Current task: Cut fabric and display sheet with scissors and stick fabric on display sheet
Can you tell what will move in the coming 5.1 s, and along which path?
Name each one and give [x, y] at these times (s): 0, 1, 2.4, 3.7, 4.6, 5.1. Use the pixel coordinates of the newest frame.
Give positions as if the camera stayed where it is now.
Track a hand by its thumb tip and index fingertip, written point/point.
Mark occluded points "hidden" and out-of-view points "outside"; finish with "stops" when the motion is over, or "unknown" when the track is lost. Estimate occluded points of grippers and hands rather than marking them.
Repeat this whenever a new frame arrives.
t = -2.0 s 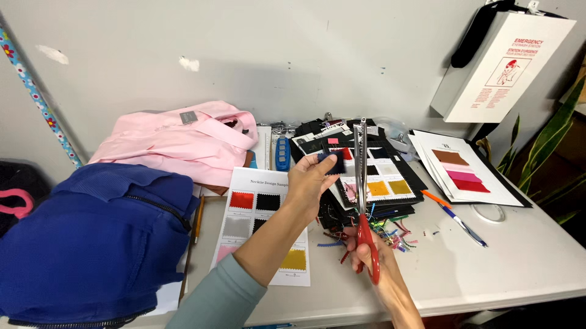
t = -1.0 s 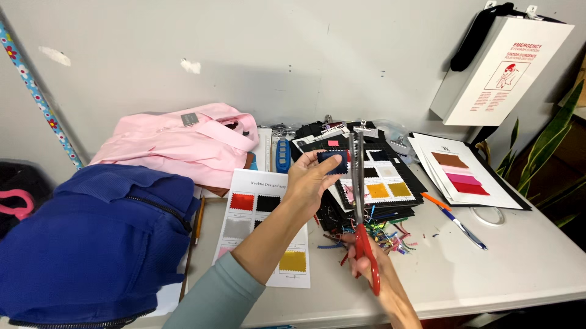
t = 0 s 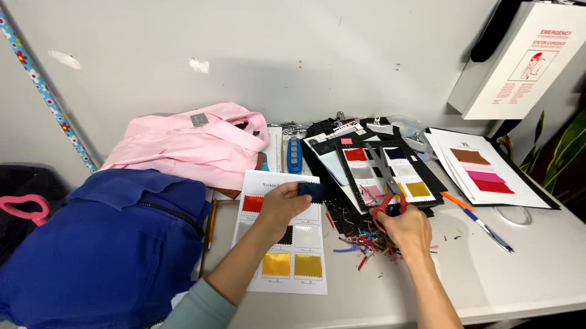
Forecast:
red-handled pinking shears: [390, 185] [373, 221] [381, 225] [379, 224] [379, 223] [382, 220]
navy fabric swatch: [310, 192] [352, 166] [363, 167] stops
left hand: [313, 200]/[307, 186] [357, 159]/[348, 161] [368, 160]/[359, 155] stops
right hand: [377, 216]/[398, 216] [388, 272]/[353, 242] [392, 277]/[359, 253] [385, 273]/[359, 253] [370, 268]/[364, 253] [375, 266]/[376, 274]

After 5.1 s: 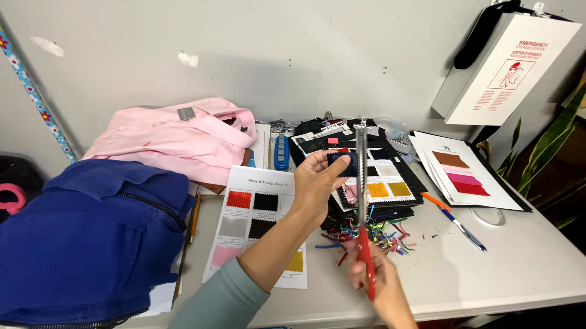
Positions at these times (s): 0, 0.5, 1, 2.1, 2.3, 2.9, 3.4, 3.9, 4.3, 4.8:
red-handled pinking shears: [363, 218] [378, 182] stops
navy fabric swatch: [343, 164] [312, 181] [292, 189] [290, 199] [288, 202] [290, 196] [292, 203] [293, 203] [290, 206] [290, 207]
left hand: [348, 157]/[340, 155] [306, 175]/[308, 170] [288, 189]/[289, 181] [283, 189]/[280, 184] [281, 193]/[282, 187] [281, 193]/[279, 186] [283, 199]/[280, 188] [274, 193]/[272, 183] [272, 204]/[274, 191] [274, 219]/[278, 208]
right hand: [354, 262]/[355, 270] [364, 210]/[380, 211] [361, 212]/[381, 206] [300, 200]/[303, 187] [298, 201]/[300, 189] [289, 199]/[298, 187] [297, 202]/[305, 196] [299, 204]/[308, 197] [297, 204]/[297, 201] [292, 212]/[292, 201]

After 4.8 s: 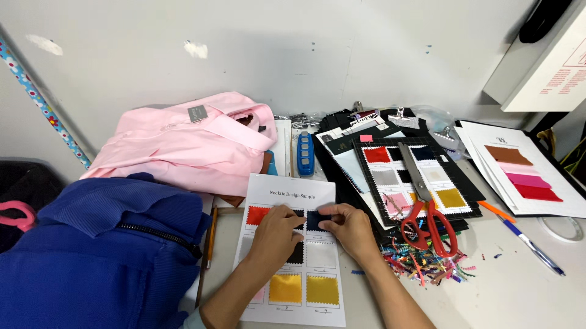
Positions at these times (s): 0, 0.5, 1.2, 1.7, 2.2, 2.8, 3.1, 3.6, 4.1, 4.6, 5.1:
navy fabric swatch: [318, 220] [319, 220] [310, 207] [318, 212] [310, 205] [319, 206] [322, 212] [317, 221] stops
left hand: [300, 235]/[304, 221] [302, 229]/[298, 215] [305, 209]/[304, 200] [311, 210]/[308, 205] [300, 204]/[302, 203] [302, 211]/[300, 198] [297, 225]/[300, 205] [298, 238]/[300, 215] [307, 246]/[313, 220] stops
right hand: [321, 226]/[320, 213] [323, 223]/[323, 211] [309, 228]/[323, 192] [319, 217]/[330, 189] [320, 215]/[331, 206] [326, 215]/[329, 201] [328, 221]/[331, 206] [324, 229]/[324, 215] [325, 228]/[322, 214] [325, 229]/[322, 215] [327, 219]/[331, 213]

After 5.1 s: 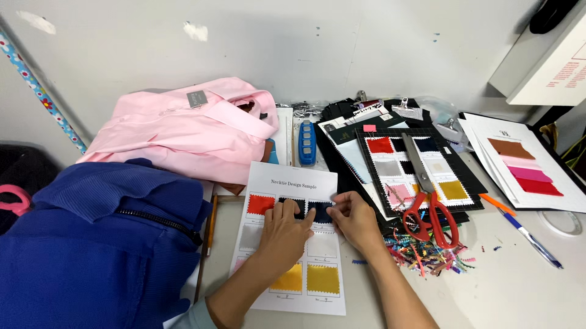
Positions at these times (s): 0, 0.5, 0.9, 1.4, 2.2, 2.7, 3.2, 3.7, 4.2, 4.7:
navy fabric swatch: [320, 212] [320, 212] [319, 213] [319, 213] [320, 212] [320, 212] [320, 212] [320, 212] [326, 209] [331, 199]
white necktie sample display sheets: [291, 239] [291, 239] [291, 239] [291, 239] [291, 239] [291, 239] [291, 239] [291, 239] [293, 237] [296, 226]
left hand: [309, 235]/[314, 211] [308, 236]/[313, 211] [308, 237]/[312, 212] [308, 236]/[313, 211] [308, 232]/[313, 216] [309, 231]/[314, 216] [306, 230]/[310, 214] [249, 192]/[240, 187] [263, 196]/[248, 191] [258, 173]/[258, 177]
right hand: [329, 209]/[334, 203] [329, 210]/[333, 202] [329, 211]/[334, 202] [329, 211]/[335, 202] [349, 196]/[347, 189] [337, 194]/[333, 182] [345, 196]/[342, 184] [348, 201]/[351, 190] [323, 210]/[351, 187] [346, 188]/[355, 178]

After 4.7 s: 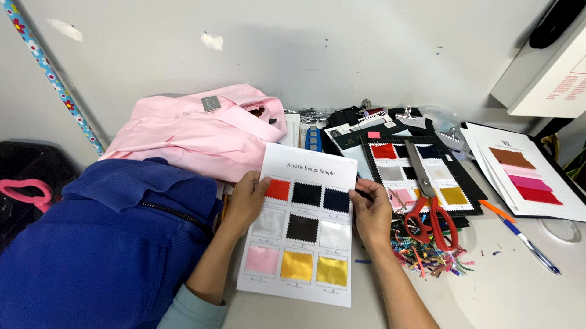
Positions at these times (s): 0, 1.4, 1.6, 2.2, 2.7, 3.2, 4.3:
navy fabric swatch: [336, 200] [340, 185] [341, 185] [341, 181] [309, 179] [299, 184] [330, 158]
white necktie sample display sheets: [302, 226] [305, 212] [306, 212] [304, 211] [295, 209] [293, 211] [292, 201]
left hand: [267, 174]/[267, 178] [252, 166]/[264, 170] [252, 166]/[263, 168] [256, 165]/[253, 146] [259, 168]/[259, 151] [264, 169]/[265, 152] [261, 167]/[264, 157]
right hand: [351, 191]/[360, 182] [350, 207]/[356, 186] [351, 204]/[360, 184] [347, 209]/[363, 178] [319, 217]/[331, 176] [319, 215]/[316, 183] [352, 179]/[334, 158]

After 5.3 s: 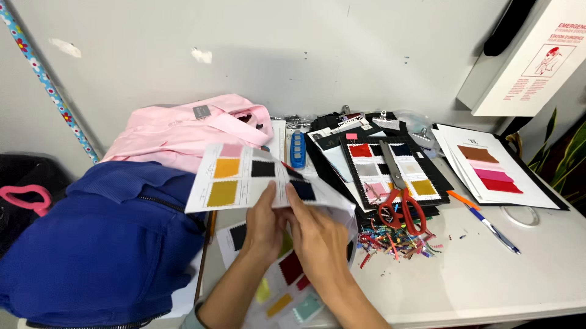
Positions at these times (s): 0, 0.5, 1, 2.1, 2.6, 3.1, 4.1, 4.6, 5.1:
red-handled pinking shears: [397, 181] [399, 183] [412, 189] hidden outside [382, 315] [379, 262] [396, 252] [403, 241]
navy fabric swatch: [303, 190] [305, 226] [303, 258] [330, 268] [327, 258] [336, 220] [334, 207] [345, 213] [348, 199]
white necktie sample display sheets: [267, 178] [277, 203] [273, 237] [296, 253] [292, 248] [294, 211] [296, 204] [306, 215] [309, 206]
left hand: [273, 184]/[280, 180] [279, 217]/[279, 197] [273, 250]/[275, 233] [327, 269]/[320, 246] [318, 259]/[321, 246] [324, 222]/[334, 211] [326, 210]/[324, 201] [331, 219]/[328, 213] [285, 261]/[267, 251]
right hand: [295, 216]/[289, 187] [387, 214]/[411, 209] [393, 193]/[417, 217] unknown

